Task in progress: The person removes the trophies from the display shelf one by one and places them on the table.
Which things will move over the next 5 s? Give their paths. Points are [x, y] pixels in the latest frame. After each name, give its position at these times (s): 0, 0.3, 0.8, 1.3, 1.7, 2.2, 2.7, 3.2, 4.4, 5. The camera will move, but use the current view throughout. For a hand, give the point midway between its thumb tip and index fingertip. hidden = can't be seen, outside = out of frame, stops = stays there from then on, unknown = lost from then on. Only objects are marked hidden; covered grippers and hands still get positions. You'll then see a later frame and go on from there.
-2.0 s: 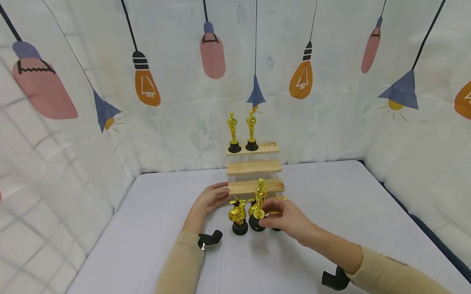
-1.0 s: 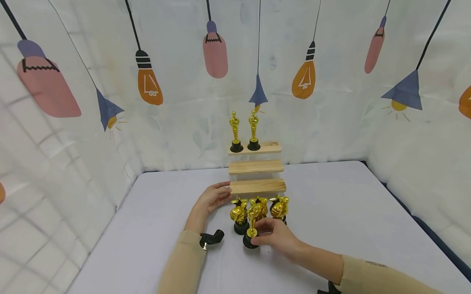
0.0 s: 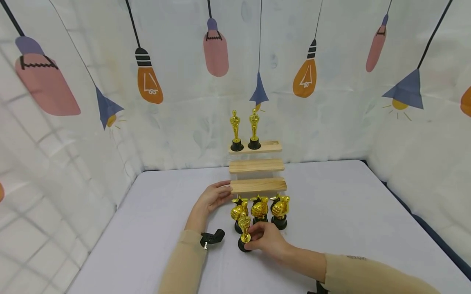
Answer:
right hand: [238, 244] [238, 245] [237, 243] [247, 243] [252, 245] [257, 225] [264, 197] [265, 169] [256, 141] [252, 139]

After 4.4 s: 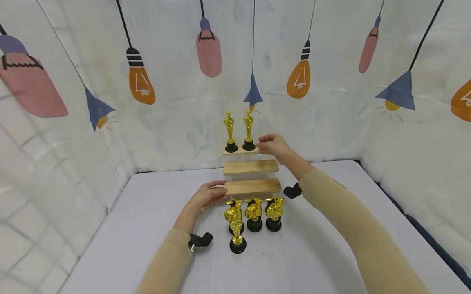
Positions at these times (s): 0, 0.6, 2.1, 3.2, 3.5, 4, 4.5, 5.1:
gold statuette trophy with black base: [249, 131] [249, 131] [251, 133] [259, 134] [260, 137] [261, 144] [266, 149] [266, 159]
right hand: [251, 142] [247, 140] [244, 142] [251, 145] [253, 148] [254, 157] [259, 163] [260, 174]

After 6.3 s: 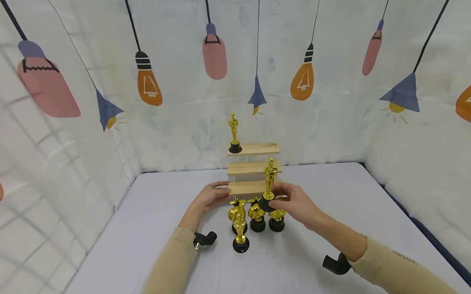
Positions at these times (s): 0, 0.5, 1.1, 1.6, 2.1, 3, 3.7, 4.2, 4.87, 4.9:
gold statuette trophy with black base: [269, 185] [270, 193] [266, 207] [264, 217] [261, 225] [260, 233] stops
right hand: [261, 199] [262, 207] [258, 221] [256, 231] [255, 238] [254, 244] [259, 245] [268, 237] [271, 213] [270, 210]

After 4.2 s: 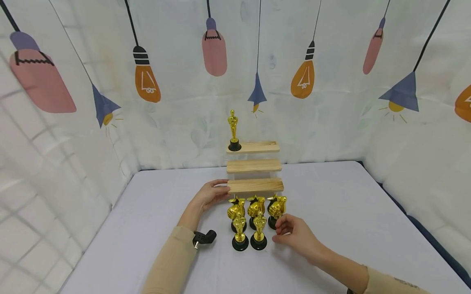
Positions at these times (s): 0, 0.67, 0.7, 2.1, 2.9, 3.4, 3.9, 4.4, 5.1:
right hand: [268, 236] [271, 212] [271, 209] [250, 148] [244, 143] [235, 143] [229, 140] stops

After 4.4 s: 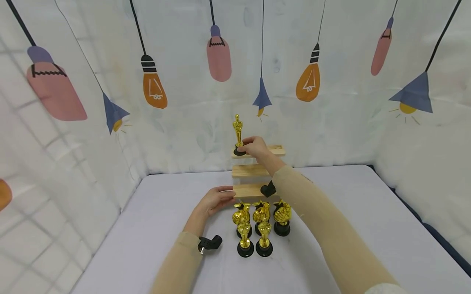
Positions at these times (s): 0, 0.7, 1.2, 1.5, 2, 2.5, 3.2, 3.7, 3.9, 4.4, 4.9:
gold statuette trophy with black base: [238, 136] [239, 137] [250, 139] [254, 139] [251, 139] [248, 137] [257, 138] [271, 141] [278, 144] [289, 155] [300, 173]
right hand: [232, 144] [232, 147] [237, 147] [240, 149] [243, 153] [241, 149] [250, 147] [264, 151] [270, 155] [281, 168] [292, 186]

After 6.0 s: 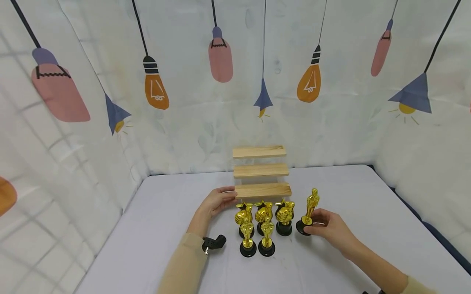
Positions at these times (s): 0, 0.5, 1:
gold statuette trophy with black base: [309, 212] [300, 225] [292, 231]
right hand: [299, 227] [293, 237] [285, 243]

